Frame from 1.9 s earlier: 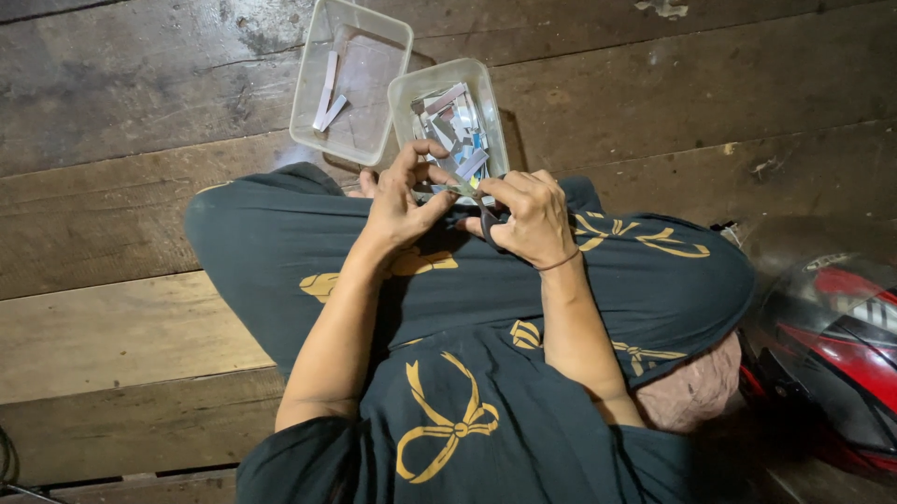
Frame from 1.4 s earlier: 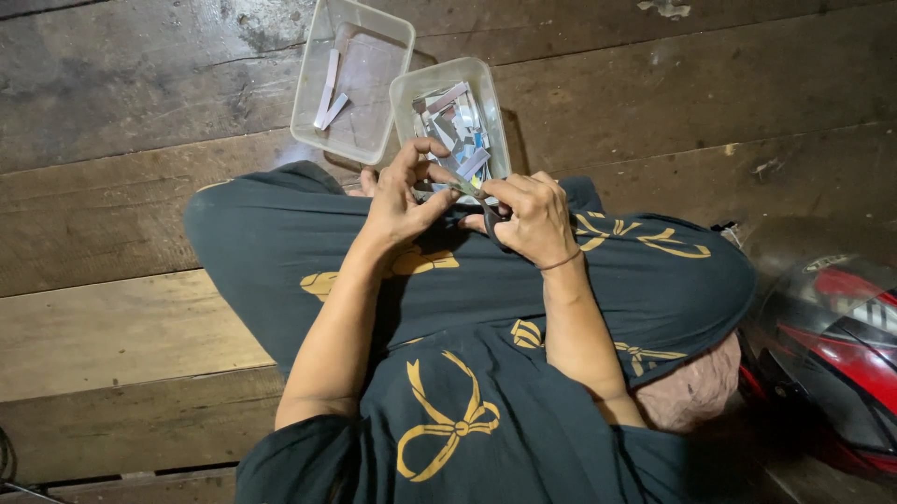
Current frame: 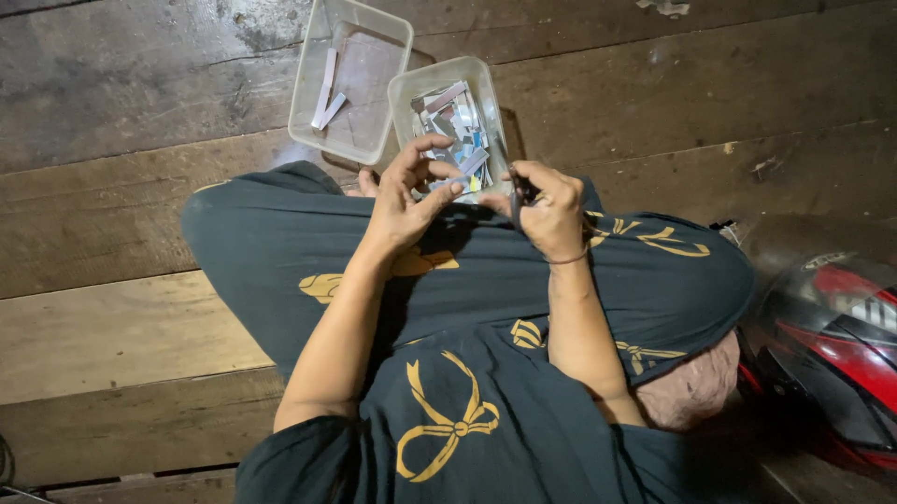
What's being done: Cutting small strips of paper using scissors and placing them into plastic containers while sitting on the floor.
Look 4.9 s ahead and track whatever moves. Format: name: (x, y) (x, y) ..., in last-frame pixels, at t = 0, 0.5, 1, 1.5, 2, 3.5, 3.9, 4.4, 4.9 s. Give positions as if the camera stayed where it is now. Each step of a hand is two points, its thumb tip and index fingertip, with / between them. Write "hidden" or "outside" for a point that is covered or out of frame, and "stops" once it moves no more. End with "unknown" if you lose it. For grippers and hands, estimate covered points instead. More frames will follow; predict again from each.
black-handled scissors: (513, 188) (487, 193) (486, 192) (487, 192) (480, 186) (494, 176) (502, 179) (492, 183) (494, 180)
light blue patterned paper strip: (448, 183) (457, 173) (457, 174) (457, 173) (452, 169) (370, 98) stops
left hand: (465, 188)/(453, 142) (465, 175)/(452, 148) (469, 179)/(448, 147) (468, 180)/(444, 148) (458, 176)/(437, 149) (474, 162)/(477, 153) (466, 165)/(467, 162) (456, 169)/(451, 143) (465, 166)/(456, 141)
right hand: (475, 197)/(501, 177) (459, 212)/(487, 182) (458, 210)/(488, 181) (456, 212)/(487, 181) (464, 206)/(481, 180) (472, 190)/(499, 165) (471, 190)/(495, 163) (464, 201)/(490, 174) (464, 197)/(491, 170)

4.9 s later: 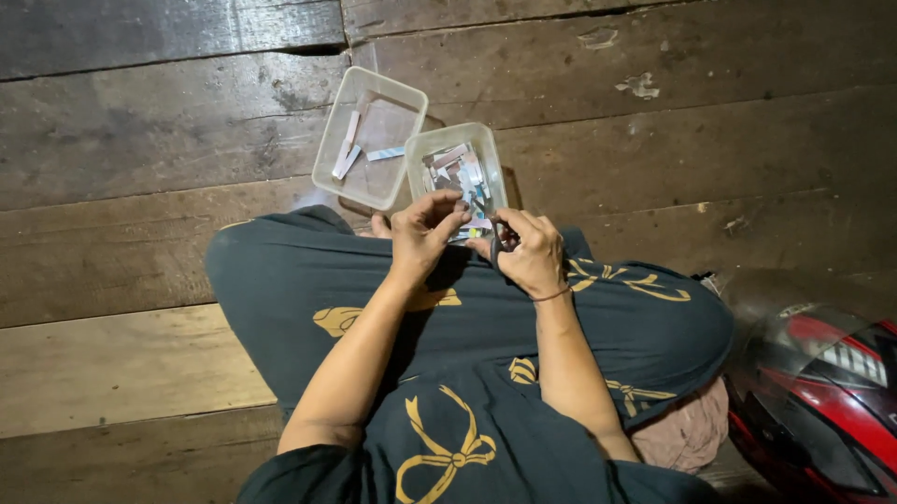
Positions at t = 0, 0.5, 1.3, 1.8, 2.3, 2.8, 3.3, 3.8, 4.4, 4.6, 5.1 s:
black-handled scissors: (495, 227) (497, 228) (498, 237) (511, 234) (502, 233) (495, 226) (485, 232) (480, 229) (480, 230) (481, 230) (494, 230)
pale blue paper strip: (462, 209) (458, 204) (462, 218) (470, 225) (447, 192) (450, 194) (454, 211) (462, 214) stops
left hand: (469, 214)/(462, 192) (458, 211)/(441, 174) (465, 212)/(455, 202) (460, 215)/(452, 199) (445, 196)/(442, 183) (457, 201)/(445, 181) (456, 211)/(447, 195) (464, 216)/(448, 199) stops

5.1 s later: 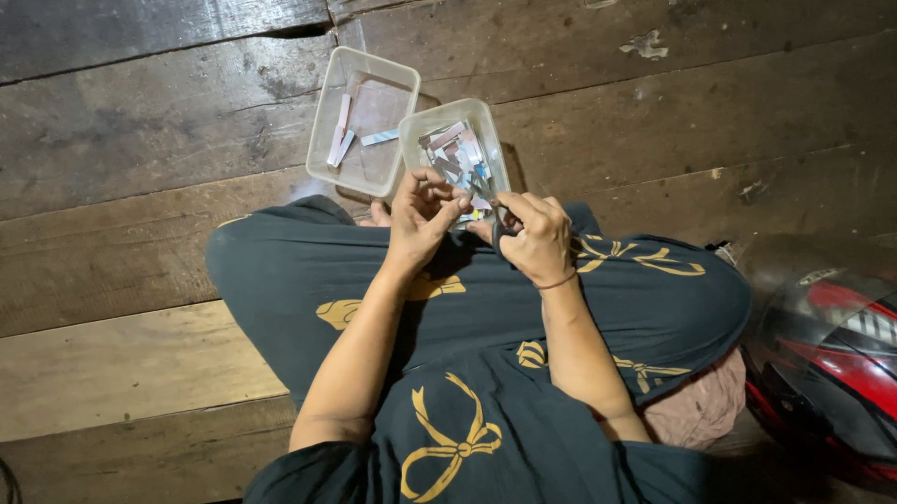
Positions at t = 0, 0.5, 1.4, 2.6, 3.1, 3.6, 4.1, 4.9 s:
right hand: (472, 223)/(494, 202) (466, 240)/(486, 212) (466, 241)/(483, 220) (465, 234)/(484, 210) (468, 232)/(484, 211) (461, 235)/(482, 213) (465, 229)/(489, 205) (460, 242)/(482, 215)

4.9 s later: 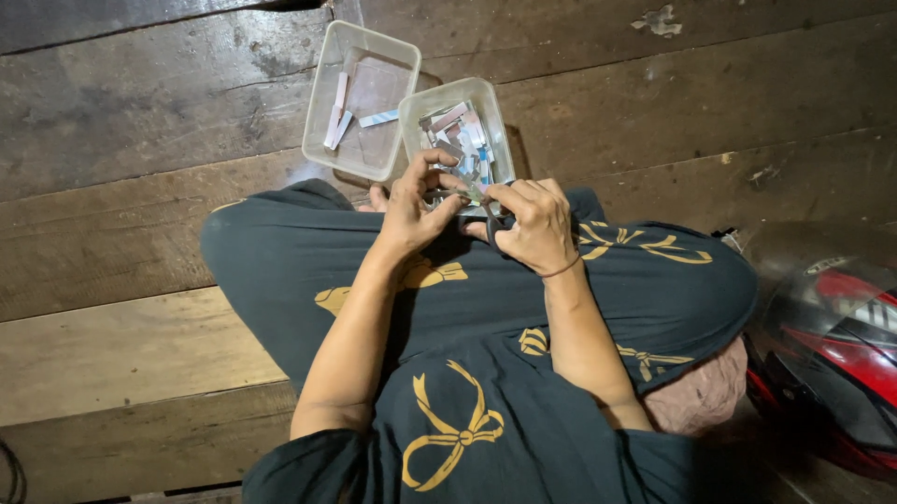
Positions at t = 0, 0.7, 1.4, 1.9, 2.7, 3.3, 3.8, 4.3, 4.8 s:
black-handled scissors: (485, 206) (482, 205) (477, 215) (473, 199) (512, 174) (509, 184) (511, 173) (530, 172) (503, 199)
pale blue paper strip: (454, 193) (456, 192) (456, 188) (455, 185) (353, 113) stops
left hand: (463, 199)/(454, 162) (458, 202)/(448, 164) (452, 206)/(436, 165) (439, 188)/(426, 155) (483, 177)/(483, 146) (473, 168)/(473, 157) (462, 175)/(489, 140) (455, 162)/(449, 118) (474, 187)/(469, 161)
right hand: (463, 228)/(486, 201) (459, 231)/(486, 201) (462, 236)/(479, 207) (458, 233)/(476, 192) (490, 193)/(512, 163) (491, 207)/(509, 179) (484, 195)/(502, 146) (488, 183)/(512, 158) (471, 223)/(497, 190)

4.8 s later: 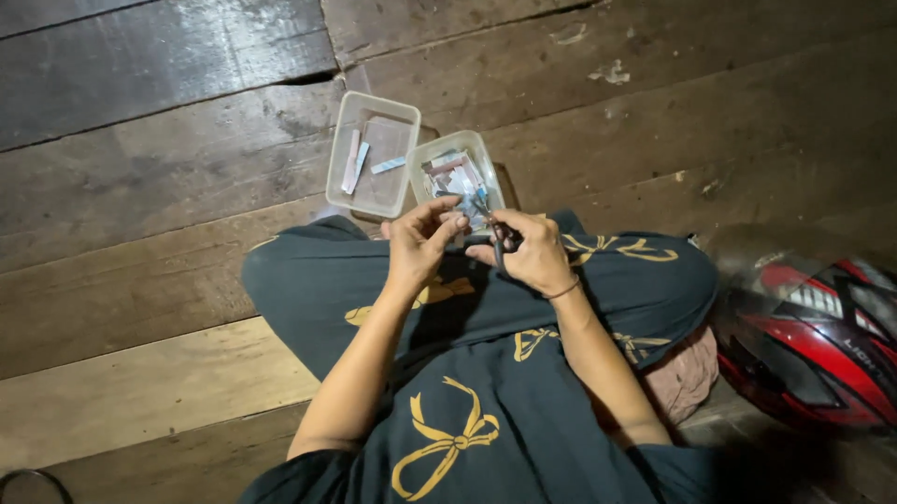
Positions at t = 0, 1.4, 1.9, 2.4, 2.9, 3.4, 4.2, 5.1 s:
black-handled scissors: (493, 228) (481, 235) stops
left hand: (469, 220)/(463, 199) (474, 225)/(470, 222) (462, 231)/(450, 194) (461, 238)/(450, 209) (463, 230)/(442, 200) (444, 217)/(419, 211) (460, 235)/(440, 213) (462, 233)/(437, 211)
right hand: (470, 249)/(488, 221) (473, 249)/(477, 230) (467, 263)/(485, 235) (465, 266)/(482, 237) (464, 263)/(478, 240) (462, 259)/(470, 243) (459, 265)/(479, 237) (462, 258)/(476, 234)

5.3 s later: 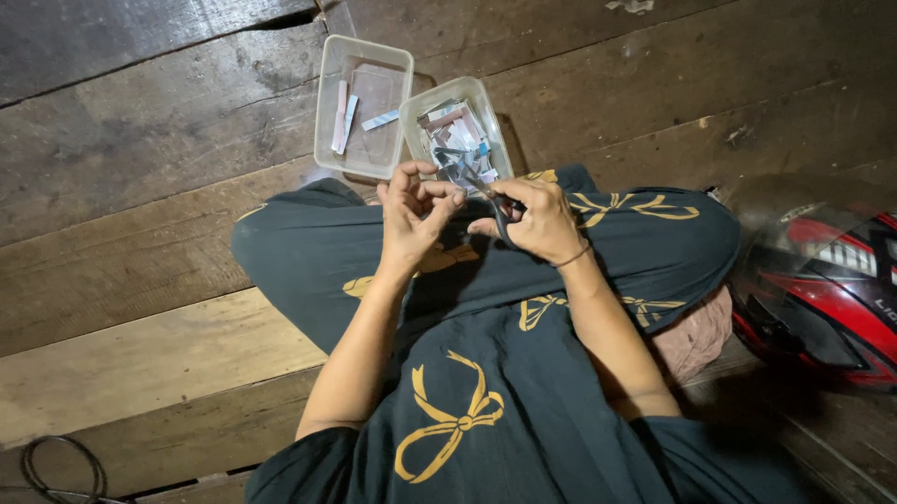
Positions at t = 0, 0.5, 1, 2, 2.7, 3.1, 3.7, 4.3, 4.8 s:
black-handled scissors: (491, 197) (483, 209) (481, 209) (520, 180) (516, 183) (507, 184) stops
blue and gray paper strip: (446, 190) (453, 201) (452, 201) (378, 135) stops
left hand: (459, 198)/(429, 167) (452, 208)/(440, 176) (456, 208)/(439, 176) (454, 158)/(457, 154) (467, 169)/(468, 156) (474, 178)/(465, 158) (468, 174)/(462, 154) (468, 169)/(467, 153) (466, 165)/(459, 149)
right hand: (467, 227)/(484, 196) (465, 235)/(483, 201) (464, 233)/(482, 201) (497, 201)/(517, 173) (493, 202)/(511, 175) (485, 208)/(505, 181) stops

